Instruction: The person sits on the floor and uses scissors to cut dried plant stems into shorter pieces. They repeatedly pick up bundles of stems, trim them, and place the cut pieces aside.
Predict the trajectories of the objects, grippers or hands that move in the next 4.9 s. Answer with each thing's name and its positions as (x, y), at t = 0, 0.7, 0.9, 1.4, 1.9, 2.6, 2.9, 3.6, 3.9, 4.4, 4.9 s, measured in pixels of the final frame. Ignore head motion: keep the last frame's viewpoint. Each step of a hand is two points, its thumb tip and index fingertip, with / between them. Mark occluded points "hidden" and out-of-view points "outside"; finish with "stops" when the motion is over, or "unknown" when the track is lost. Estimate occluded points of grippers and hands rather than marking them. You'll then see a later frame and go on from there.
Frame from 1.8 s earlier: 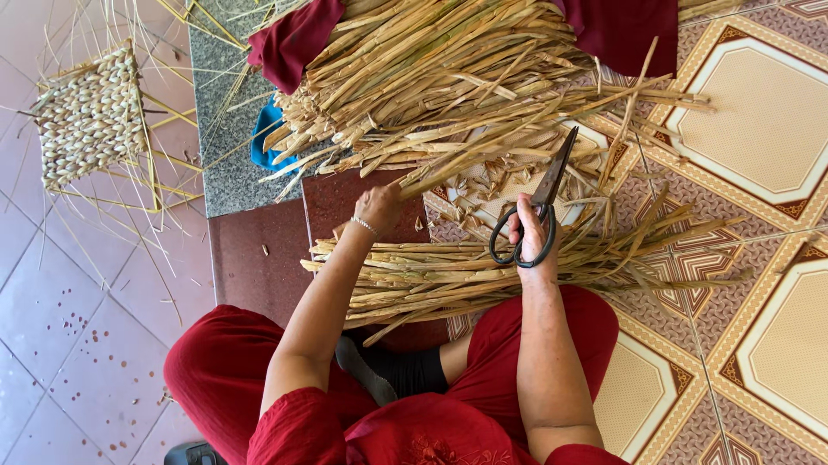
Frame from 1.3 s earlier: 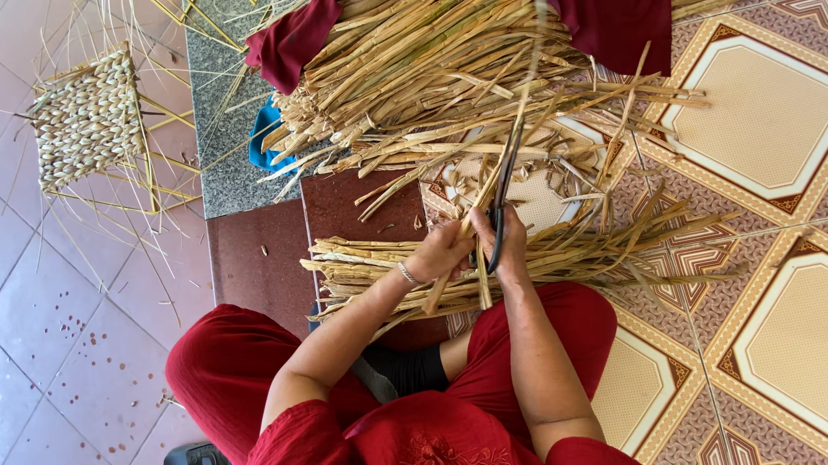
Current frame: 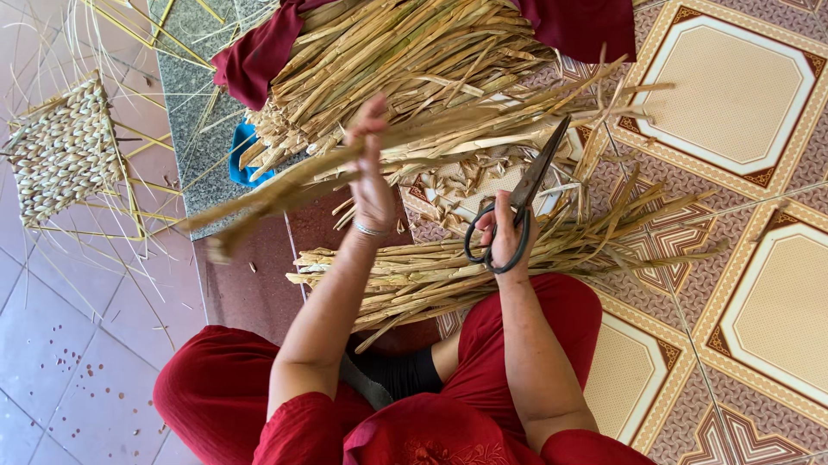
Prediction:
large black-handled scissors: (517, 203) (473, 202) (464, 203) (464, 204) (471, 201) (450, 209) (453, 206) (454, 204) (459, 199) (478, 194) (465, 201)
small bunch of dried plant stems: (369, 149) (360, 190) (377, 209) (382, 220) (380, 222) (391, 219) (392, 219) (394, 221) (396, 221) (367, 207) (147, 163)
left hand: (378, 130)/(389, 121) (370, 199)/(383, 202) (387, 215)/(392, 214) (391, 226)/(395, 237) (389, 228)/(398, 227) (390, 226)/(398, 216) (397, 230)/(400, 216) (400, 231)/(402, 215) (402, 233)/(404, 217) (387, 214)/(377, 197) (167, 154)/(203, 137)
right hand: (501, 198)/(495, 197) (471, 213)/(461, 191) (471, 218)/(453, 192) (472, 226)/(452, 196) (467, 214)/(455, 207) (451, 226)/(447, 197) (454, 226)/(450, 196) (451, 216)/(443, 208) (456, 217)/(449, 194) (478, 211)/(461, 191) (477, 218)/(446, 199)

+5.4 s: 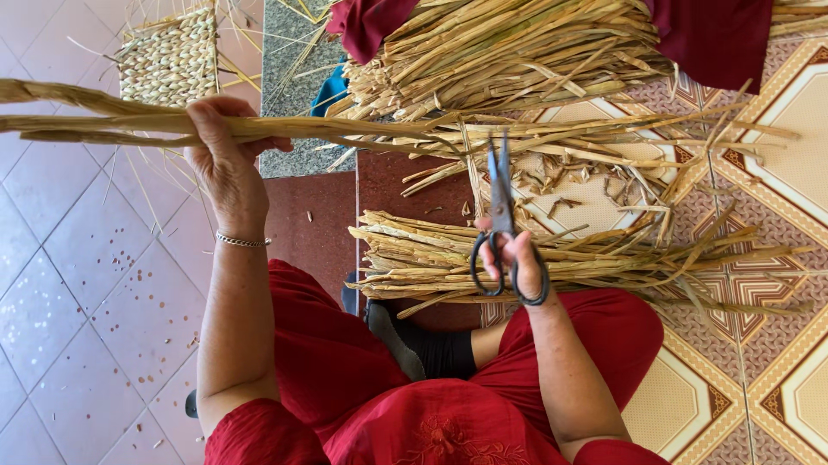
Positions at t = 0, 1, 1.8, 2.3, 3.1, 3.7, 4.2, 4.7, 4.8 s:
large black-handled scissors: (503, 223) (454, 262) (431, 244) (463, 237) (477, 164) (502, 214) (501, 195) (581, 207) (621, 221)
small bunch of dried plant stems: (207, 125) (188, 200) (186, 199) (197, 196) (204, 198) (223, 189) (221, 204) (232, 196) (247, 190)
left hand: (197, 112)/(242, 110) (137, 192)/(190, 190) (155, 188)/(205, 187) (142, 191)/(195, 188) (155, 195)/(200, 190) (144, 194)/(192, 187) (142, 201)/(188, 201) (152, 193)/(196, 199) (170, 188)/(209, 198)
right hand: (528, 236)/(476, 225) (472, 249)/(440, 267) (449, 237)/(415, 254) (475, 238)/(446, 241) (468, 154)/(479, 187) (526, 202)/(482, 219) (526, 180)/(481, 202) (607, 206)/(560, 202) (652, 224)/(602, 213)

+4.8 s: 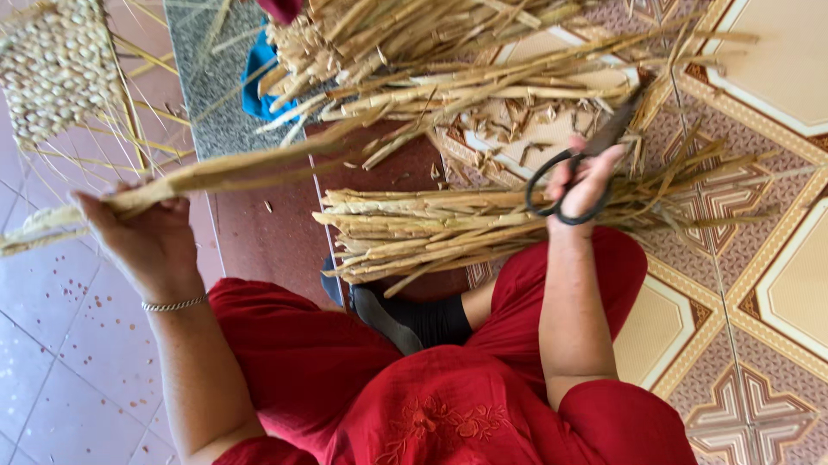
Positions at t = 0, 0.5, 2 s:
large black-handled scissors: (589, 152) (728, 240) (523, 167)
small bunch of dried plant stems: (168, 185) (404, 201) hidden
left hand: (70, 199)/(123, 202) (350, 196)/(372, 202) (437, 124)/(440, 116)
right hand: (621, 152)/(568, 146) (767, 265)/(736, 200) (541, 163)/(501, 162)

